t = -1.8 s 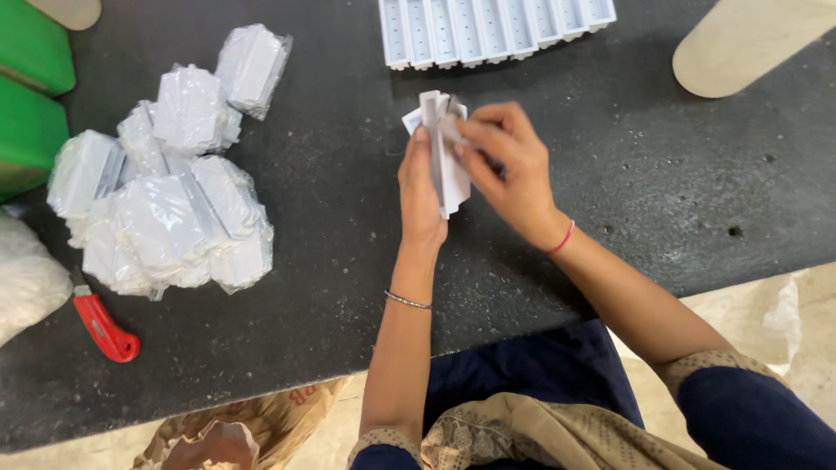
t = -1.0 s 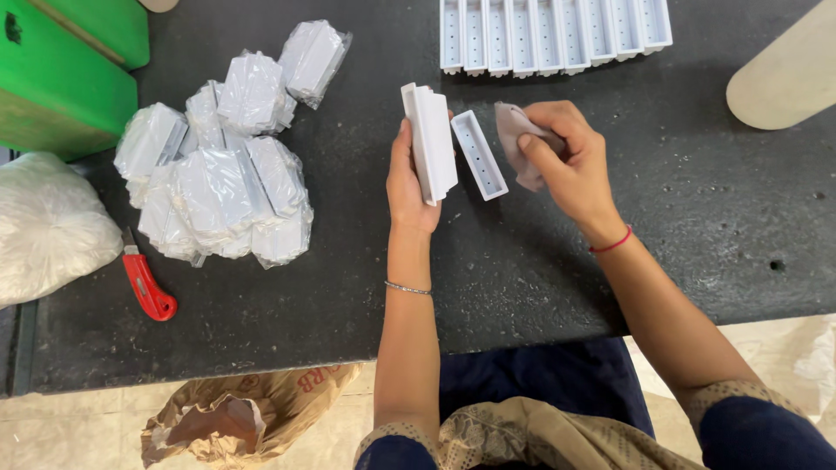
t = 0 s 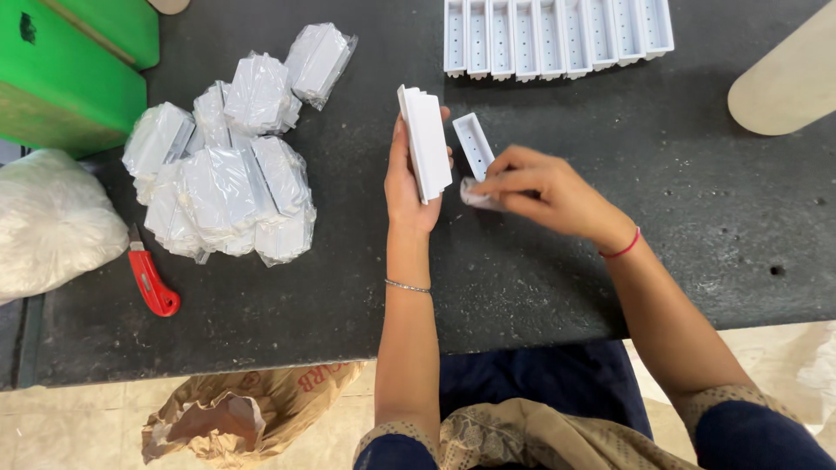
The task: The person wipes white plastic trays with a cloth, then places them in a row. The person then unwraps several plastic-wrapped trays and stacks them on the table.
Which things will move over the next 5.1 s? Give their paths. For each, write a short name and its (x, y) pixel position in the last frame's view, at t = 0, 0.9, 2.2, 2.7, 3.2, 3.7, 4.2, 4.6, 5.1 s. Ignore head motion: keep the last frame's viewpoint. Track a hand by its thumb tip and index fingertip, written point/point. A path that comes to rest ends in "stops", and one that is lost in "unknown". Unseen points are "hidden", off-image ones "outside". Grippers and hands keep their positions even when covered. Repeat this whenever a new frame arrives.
white plastic tray: (426, 144) (493, 159) (448, 151) (415, 147) (414, 153) (412, 159) (406, 165) stops
white plastic tray: (475, 148) (475, 148) (475, 148) (475, 148) (475, 148) (475, 148) (475, 148) (486, 151) (501, 150)
grey wiping cloth: (479, 195) (545, 126) (468, 173) (460, 205) (514, 161) (579, 110) (567, 118) stops
left hand: (398, 126)/(416, 99) (472, 133)/(480, 106) (427, 125)/(437, 98) (395, 134)/(387, 107) (392, 133)/(402, 100) (401, 142)/(393, 127) (437, 137)/(409, 119) (501, 167)/(472, 167) (480, 155)/(503, 117)
right hand: (499, 202)/(473, 189) (544, 127)/(545, 99) (491, 185)/(467, 168) (466, 211)/(453, 197) (522, 157)/(509, 144) (586, 104)/(574, 88) (573, 109)/(563, 94) (575, 110)/(568, 93) (577, 107)/(569, 90)

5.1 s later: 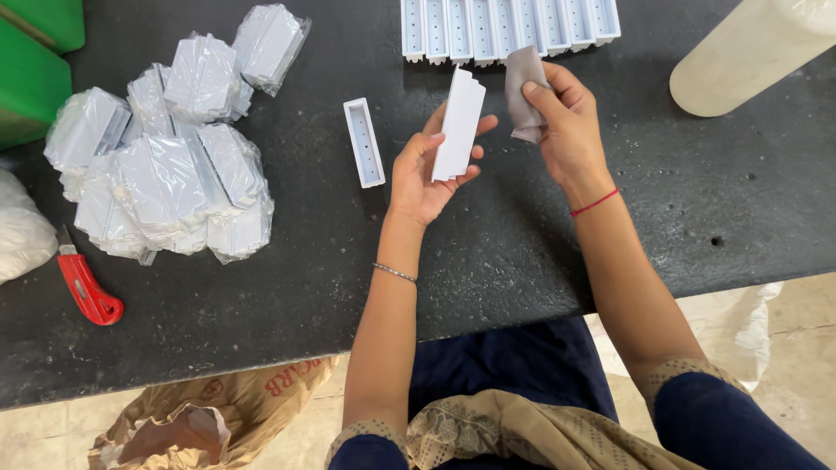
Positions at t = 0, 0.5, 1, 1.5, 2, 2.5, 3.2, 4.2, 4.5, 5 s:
white plastic tray: (458, 125) (462, 131) (457, 140) (422, 130) (416, 124) (369, 122) (455, 115) (390, 125) (425, 134) (455, 146)
grey wiping cloth: (525, 91) (516, 95) (466, 113) (455, 143) (439, 151) (440, 184) (479, 98) (466, 124) (483, 99) (477, 102)
left hand: (438, 133)/(459, 95) (445, 122)/(453, 93) (444, 121)/(454, 95) (401, 113)/(411, 88) (394, 109)/(402, 80) (362, 121)/(339, 91) (455, 125)/(435, 88) (367, 106)/(396, 91) (400, 113)/(435, 99) (429, 124)/(463, 112)
right hand: (530, 84)/(521, 68) (522, 94)/(517, 73) (480, 132)/(465, 110) (483, 151)/(458, 140) (461, 162)/(432, 145) (440, 177)/(422, 165) (499, 124)/(477, 90) (488, 136)/(462, 119) (503, 118)/(480, 94) (494, 130)/(470, 100)

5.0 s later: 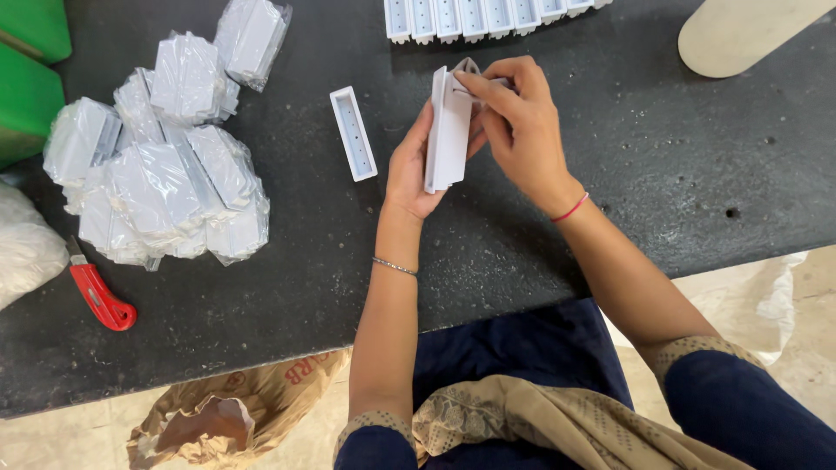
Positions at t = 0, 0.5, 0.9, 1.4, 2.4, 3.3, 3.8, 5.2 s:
white plastic tray: (448, 129) (387, 120) (376, 124) (372, 123) (395, 122) (387, 130) (398, 151) (441, 136)
grey wiping cloth: (470, 78) (415, 212) (452, 130) (471, 85) (415, 185) (439, 150) (529, 66) outside
left hand: (423, 106)/(459, 89) (357, 97)/(385, 60) (349, 101)/(373, 59) (355, 106)/(385, 68) (383, 101)/(410, 73) (376, 111)/(406, 80) (377, 129)/(428, 108) (373, 138)/(333, 108)
right hand: (491, 108)/(462, 78) (440, 216)/(408, 217) (485, 138)/(450, 129) (496, 101)/(470, 81) (442, 190)/(413, 182) (465, 158)/(445, 146) (537, 60)/(532, 41) outside

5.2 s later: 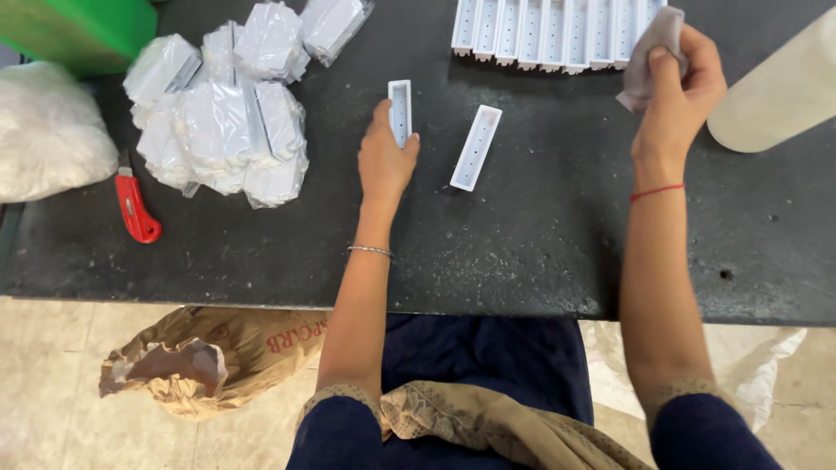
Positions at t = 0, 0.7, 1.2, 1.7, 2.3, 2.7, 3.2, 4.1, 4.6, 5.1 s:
white plastic tray: (401, 112) (454, 139) (454, 139) (399, 33) (424, 10) stops
white plastic tray: (475, 148) (475, 149) (471, 150) (417, 42) (442, 13) stops
grey wiping cloth: (649, 59) (682, 65) (692, 73) (706, 72) (629, 103) (518, 141) (511, 155) (518, 146) (524, 143) (532, 145)
bunch of three white trays: (622, 29) (622, 29) (622, 29) (622, 29) (622, 29) (622, 29) (622, 29) (625, 29) outside outside
left hand: (414, 134)/(386, 98) (479, 167)/(420, 129) (468, 182)/(426, 133) (420, 65)/(381, 26) (429, 72)/(408, 5) (484, 117)/(499, 112) (505, 141)/(512, 137) (511, 132)/(515, 130) (515, 129)/(521, 126) (524, 133)/(534, 131)
right hand: (659, 54)/(665, 33) (692, 58)/(697, 39) (703, 68)/(711, 50) (717, 67)/(727, 47) (640, 96)/(643, 79) (517, 142)/(531, 130) (592, 105)/(596, 92) (616, 61)/(633, 56) outside unknown

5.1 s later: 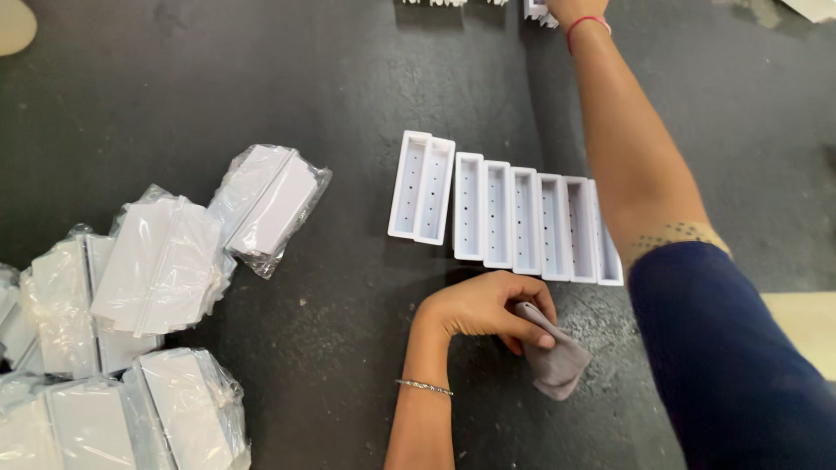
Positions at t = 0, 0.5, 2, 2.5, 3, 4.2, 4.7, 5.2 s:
grey wiping cloth: (555, 356) (552, 353) (545, 349) (553, 355) (543, 377) (453, 354) (465, 348) (343, 398)
bunch of three white trays: (591, 78) (550, 11) (550, 11) (550, 11) (550, 11) (550, 11) hidden hidden
bunch of three white trays: (580, 228) (580, 228) (597, 156) hidden hidden (609, 22) (609, 22) hidden
bunch of three white trays: (496, 214) (496, 214) (496, 214) (496, 214) (496, 214) (509, 171) (503, 39) (502, 46)
left hand: (546, 344)/(549, 325) (542, 338)/(543, 322) (535, 337)/(536, 320) (542, 341)/(543, 325) (519, 360)/(530, 340) (421, 341)/(433, 308) (432, 337)/(440, 304) (321, 354)/(339, 349)

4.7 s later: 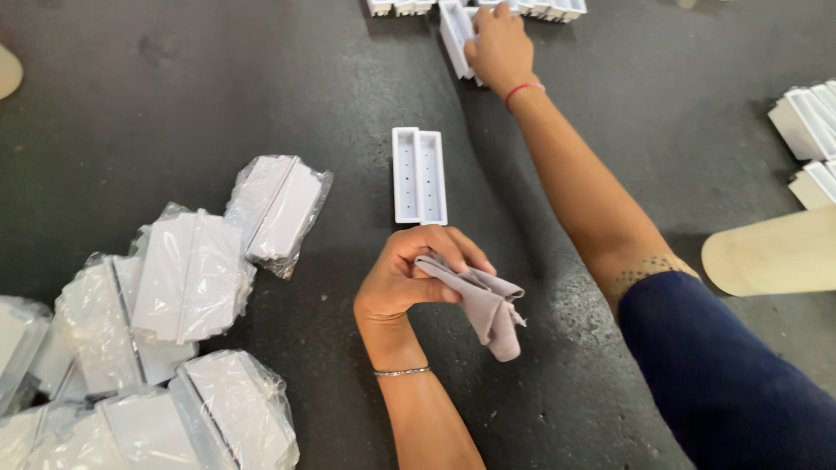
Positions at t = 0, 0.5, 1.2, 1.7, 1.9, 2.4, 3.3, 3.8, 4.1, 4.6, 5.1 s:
white plastic tray: (406, 175) (406, 175) (422, 174) (542, 74) (525, 45) (531, 52) (531, 52) hidden hidden hidden hidden
white plastic tray: (432, 178) (432, 178) (436, 145) (557, 59) (539, 39) (551, 50) (551, 50) hidden hidden hidden hidden
grey wiping cloth: (485, 303) (383, 363) (388, 353) (406, 341) (409, 337) (530, 276) (542, 244) (549, 245) (591, 261) (705, 250) (729, 310)
bunch of three white trays: (465, 37) (467, 42) (481, 44) (481, 44) (481, 44) (481, 44) (481, 44) hidden hidden hidden hidden
plastic-wrapped pack of white trays: (278, 211) (278, 211) (278, 211) (278, 211) (278, 211) (278, 211) (278, 209) (422, 320) (482, 379) (478, 325) (508, 345)
left hand: (454, 298)/(456, 269) (359, 325)/(375, 318) (354, 322)/(368, 313) (378, 310)/(384, 302) (378, 310)/(387, 299) (509, 266)/(511, 249) (316, 158)/(226, 147) (458, 285)/(395, 252) (477, 337)/(431, 295) (410, 294)/(452, 259) (456, 295)/(479, 270)
right hand: (465, 37)/(474, 21) (463, 45)/(471, 22) (436, 179)/(438, 157) (557, 71)/(559, 57) (531, 38)/(530, 24) (554, 236)/(544, 221) (540, 234)/(530, 211) (529, 224)/(519, 199) (550, 230)/(544, 200) (679, 254)/(698, 232) (577, 285)/(562, 272)

